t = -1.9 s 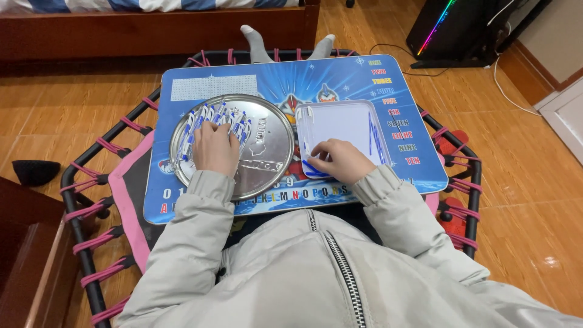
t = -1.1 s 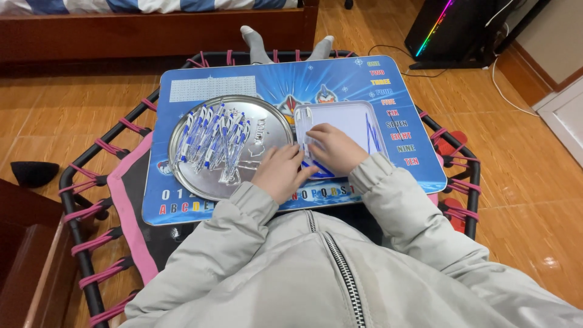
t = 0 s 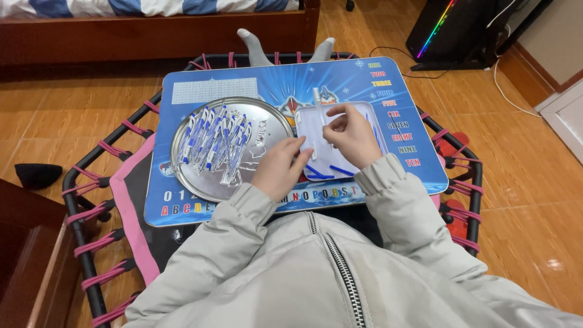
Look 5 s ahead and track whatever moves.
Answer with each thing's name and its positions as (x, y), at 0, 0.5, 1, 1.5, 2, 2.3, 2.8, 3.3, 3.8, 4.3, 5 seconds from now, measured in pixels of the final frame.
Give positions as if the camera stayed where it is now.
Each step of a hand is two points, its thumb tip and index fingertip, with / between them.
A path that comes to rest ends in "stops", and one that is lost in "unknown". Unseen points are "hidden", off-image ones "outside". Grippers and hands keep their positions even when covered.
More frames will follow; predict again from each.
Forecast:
clear pen barrel with white clip: (321, 109) (275, 127) (282, 131) (283, 133) (289, 136) (294, 138) (295, 139) (303, 151) stops
left hand: (311, 151)/(305, 137) (285, 133)/(295, 140) (293, 136)/(302, 144) (293, 138)/(302, 146) (287, 139)/(297, 146) (293, 142)/(303, 149) (294, 143)/(305, 152) (303, 158)/(309, 143) (310, 151)/(312, 142) (304, 148)/(302, 141) (305, 150)/(305, 144)
right hand: (326, 132)/(328, 118) (310, 165)/(319, 162) (314, 177)/(315, 171) (320, 164)/(320, 160) (362, 150)/(361, 149) (379, 165)/(379, 162) (375, 172)/(377, 170) (353, 151)/(355, 151) (322, 146)/(315, 141) (349, 121)/(353, 114) (368, 140)/(371, 140)

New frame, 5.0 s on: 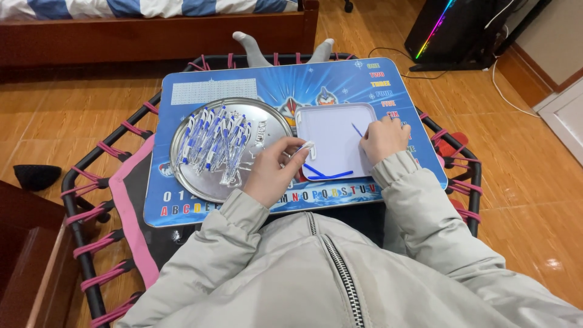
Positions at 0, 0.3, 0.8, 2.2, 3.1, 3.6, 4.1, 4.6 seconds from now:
thin blue ink refill: (360, 133) (348, 140) (345, 147) (322, 151) hidden hidden hidden hidden
blue plastic pen plunger: (341, 174) (341, 174) (341, 174) (341, 174) (332, 176) (326, 178) (325, 176) (314, 160)
left hand: (304, 150)/(304, 145) (303, 150)/(304, 142) (296, 151)/(307, 140) (310, 161)/(310, 151) (304, 148)/(301, 146) stops
right hand: (367, 140)/(370, 140) (351, 150)/(362, 149) (350, 161)/(354, 163) (325, 154)/(318, 148) (320, 174)/(325, 172) (331, 180)/(333, 176) (332, 180)/(334, 176) (318, 170)/(305, 145)

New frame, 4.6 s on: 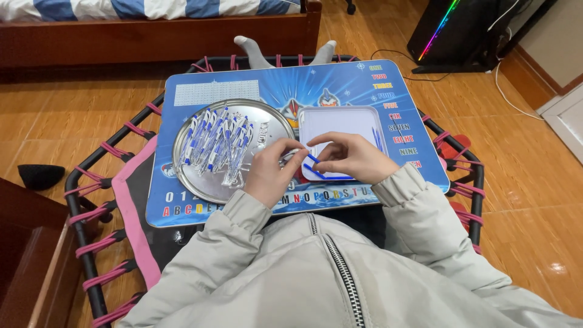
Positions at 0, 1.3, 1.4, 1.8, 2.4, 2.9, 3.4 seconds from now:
blue plastic pen plunger: (315, 160) (320, 137) (322, 133) (318, 137) (314, 141) stops
right hand: (319, 171)/(307, 146) (316, 141)/(317, 128) (320, 137)/(319, 127) (321, 138)/(316, 130) (321, 136)/(318, 128) (320, 136)/(321, 129) (311, 144)/(311, 139)

